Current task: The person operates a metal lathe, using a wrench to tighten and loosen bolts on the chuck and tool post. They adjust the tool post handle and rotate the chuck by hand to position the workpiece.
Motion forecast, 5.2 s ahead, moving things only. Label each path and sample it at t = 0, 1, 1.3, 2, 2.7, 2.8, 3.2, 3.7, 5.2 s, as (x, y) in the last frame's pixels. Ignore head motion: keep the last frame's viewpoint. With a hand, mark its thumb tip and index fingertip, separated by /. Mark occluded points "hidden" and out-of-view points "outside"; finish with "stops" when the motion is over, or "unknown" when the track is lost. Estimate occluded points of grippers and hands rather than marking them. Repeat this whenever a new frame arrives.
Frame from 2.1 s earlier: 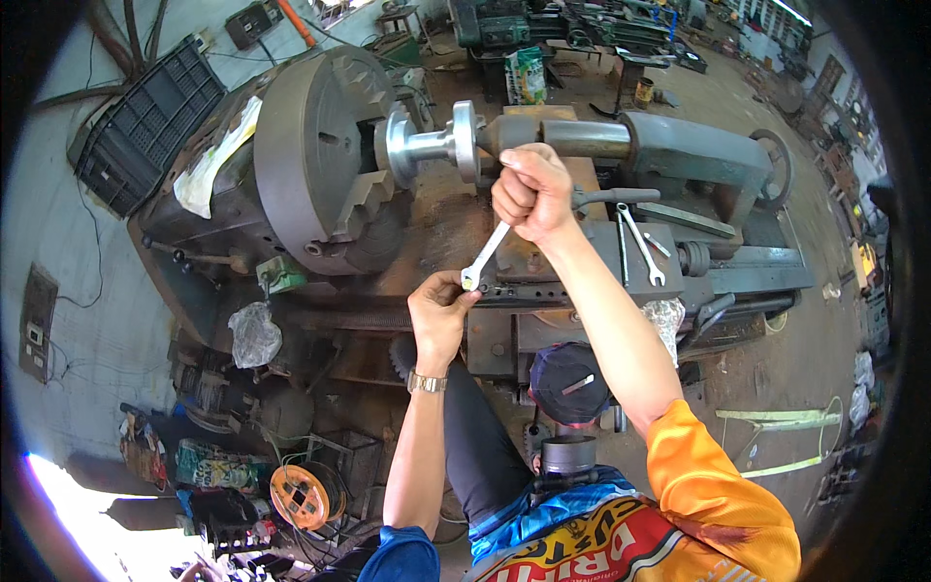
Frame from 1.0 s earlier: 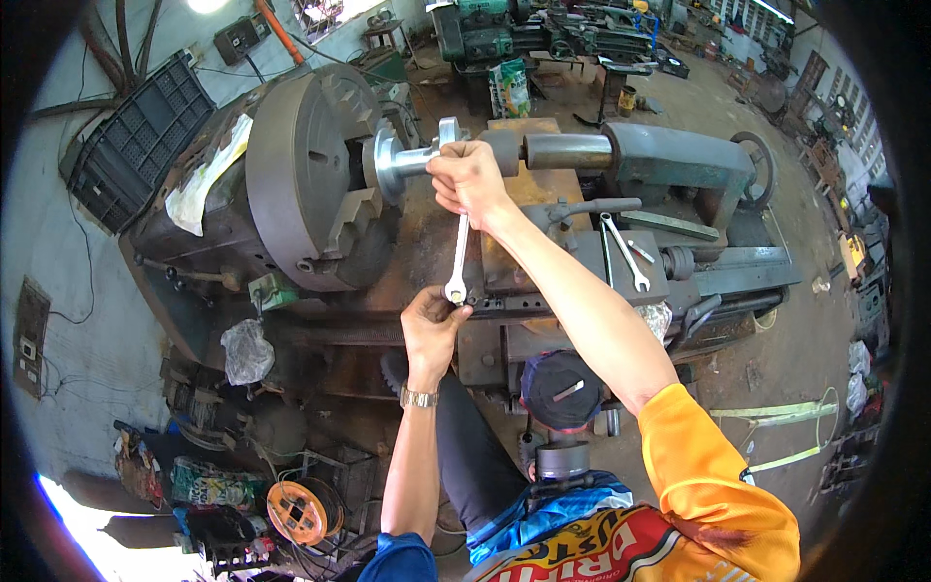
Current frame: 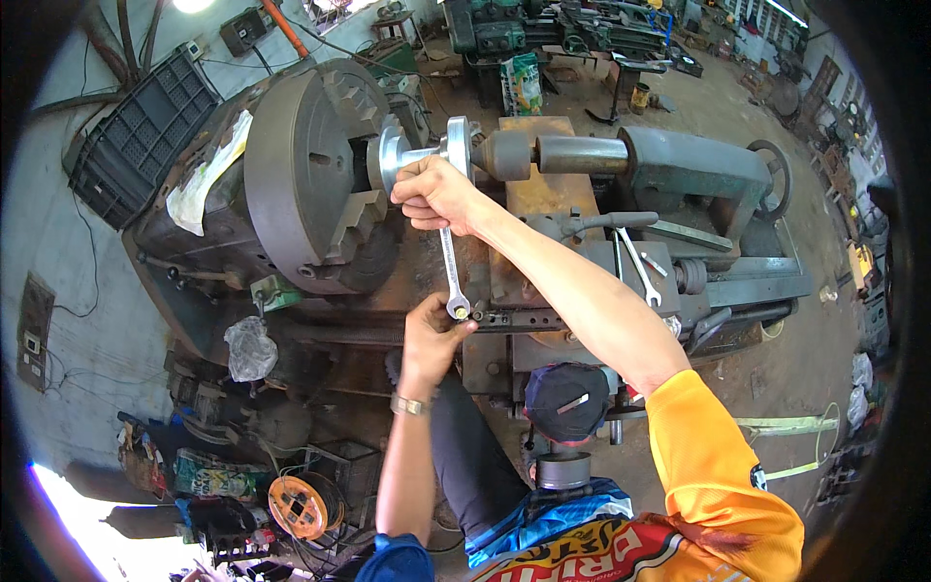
silver combination wrench: (447, 247) (419, 278) (408, 285) (402, 445) (405, 303) (404, 300) (412, 291) (412, 289) (424, 295)
left hand: (477, 324)/(465, 300) (400, 233)/(411, 249) (382, 263)/(389, 277) (409, 439)/(428, 432) (442, 315)/(456, 305) (441, 316)/(451, 306) (443, 312)/(453, 308) (442, 311)/(454, 306) (450, 326)/(458, 316)
right hand: (392, 199)/(428, 194) (347, 238)/(381, 217) (332, 265)/(353, 254) (589, 194)/(599, 184) (601, 232)/(607, 214) stops

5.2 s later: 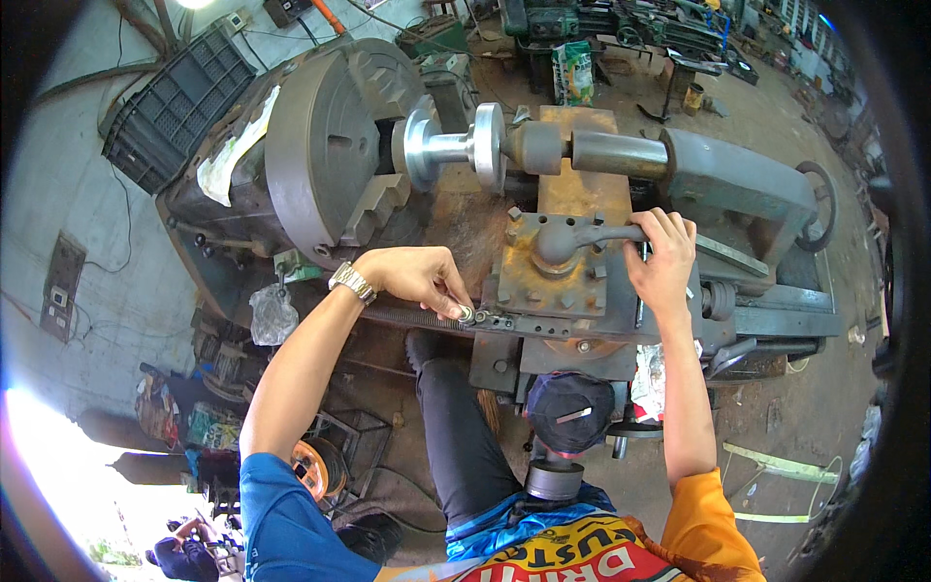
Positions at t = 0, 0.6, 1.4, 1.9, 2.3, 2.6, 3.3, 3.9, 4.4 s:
silver combination wrench: (433, 287) (438, 282) (437, 272) (437, 275) (440, 270) (440, 271) (443, 266) (421, 297) (414, 324)
left hand: (455, 321)/(467, 310) (459, 321)/(463, 314) (455, 319)/(454, 304) (454, 317)/(442, 296) (446, 287)/(432, 274) (455, 295)/(435, 278) (441, 260)/(425, 258) (409, 296)/(402, 299) (408, 331)/(395, 335)

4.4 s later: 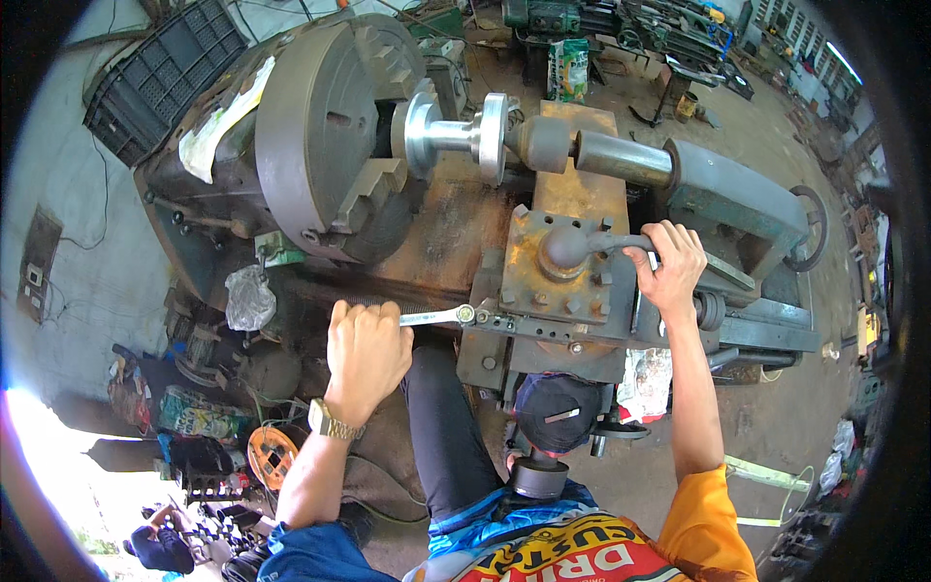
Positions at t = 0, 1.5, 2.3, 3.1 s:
silver combination wrench: (409, 320) (471, 363) (503, 348) (530, 319)
left hand: (402, 327)/(388, 331) (467, 366)/(480, 404) (539, 336)/(531, 374) (558, 289)/(568, 320)
right hand: (621, 244)/(648, 235) (628, 245)/(647, 234) (640, 233)/(653, 222) (639, 232)/(650, 215)

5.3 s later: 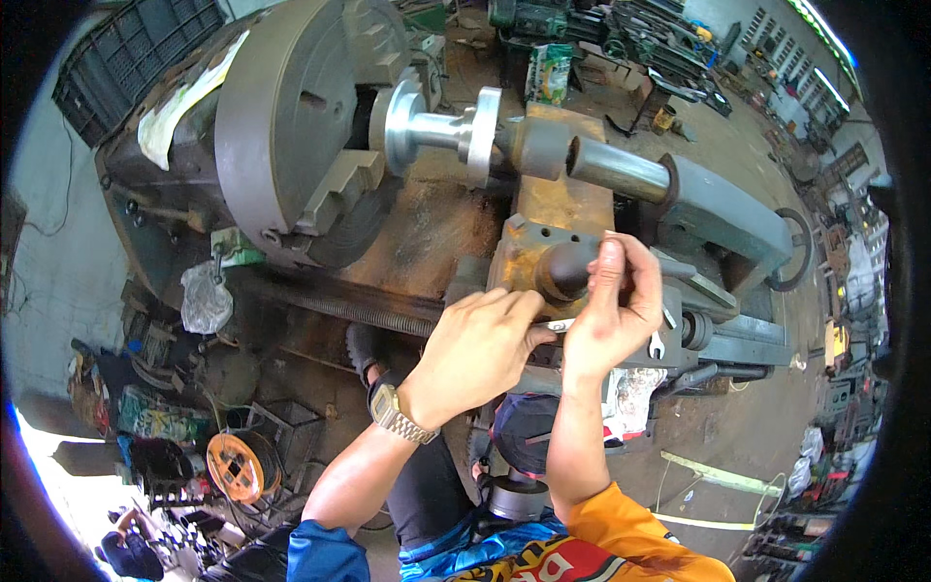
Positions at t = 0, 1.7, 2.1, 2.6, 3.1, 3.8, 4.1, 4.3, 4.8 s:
silver combination wrench: (561, 324) (520, 307) (522, 310) (535, 316) (380, 330) (389, 280) (396, 279) (397, 280) (377, 360)
left hand: (545, 337)/(527, 322) (472, 335)/(469, 320) (474, 337)/(471, 320) (479, 337)/(479, 324) (358, 299)/(361, 304) (373, 249)/(371, 260) (384, 244)/(380, 256) (384, 246)/(379, 256) (356, 376)/(339, 385)
right hand: (607, 244)/(607, 238) (583, 279)/(591, 269) (587, 282)/(597, 276) (601, 306)/(613, 280) (420, 376)/(415, 350) (430, 338)/(397, 327) (435, 340)/(402, 333) (434, 342)/(403, 325) (573, 363)/(550, 351)

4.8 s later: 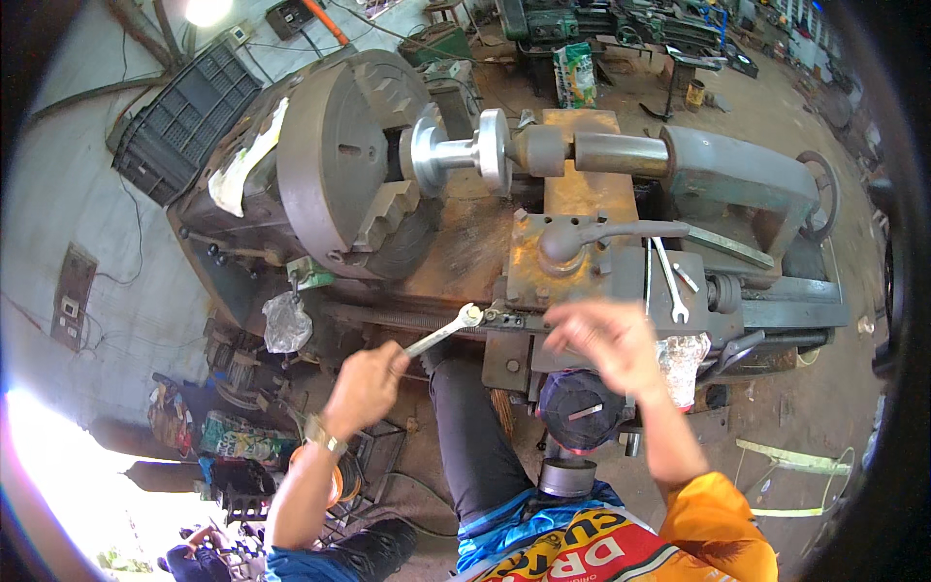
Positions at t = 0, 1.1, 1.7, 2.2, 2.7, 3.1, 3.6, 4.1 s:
silver combination wrench: (425, 343) (530, 322) (503, 351) (419, 324) (430, 290) (445, 272) stops
left hand: (406, 356)/(395, 366) (567, 316)/(584, 320) (505, 408)/(519, 362) (401, 335)/(396, 329) (413, 286)/(415, 282) (439, 265)/(441, 264) stops
right hand: (571, 322)/(554, 316) (604, 190)/(619, 200) (598, 196)/(616, 207) stops

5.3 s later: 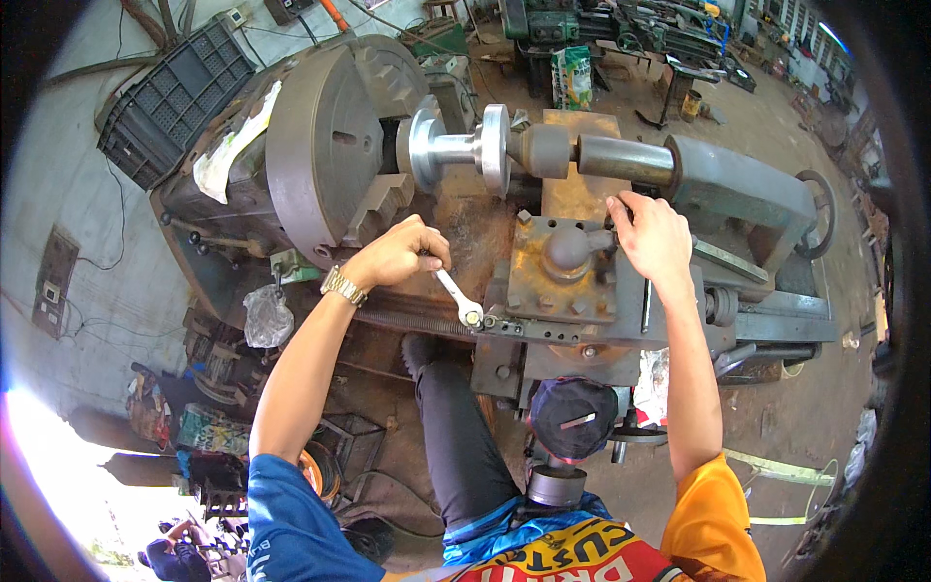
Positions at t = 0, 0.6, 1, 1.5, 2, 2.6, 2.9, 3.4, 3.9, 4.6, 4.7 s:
silver combination wrench: (447, 281) (433, 274) (442, 280) (438, 282) (425, 345) (536, 311) (539, 297) (437, 333) (424, 303) (423, 303) (412, 298)
left hand: (438, 269)/(437, 271) (425, 266)/(428, 268) (436, 273)/(438, 274) (430, 272)/(428, 273) (414, 356)/(406, 359) (566, 284)/(574, 287) (575, 262)/(586, 257) (419, 343)/(429, 353) (407, 294)/(392, 315) (402, 295)/(388, 320) (395, 291)/(380, 315)

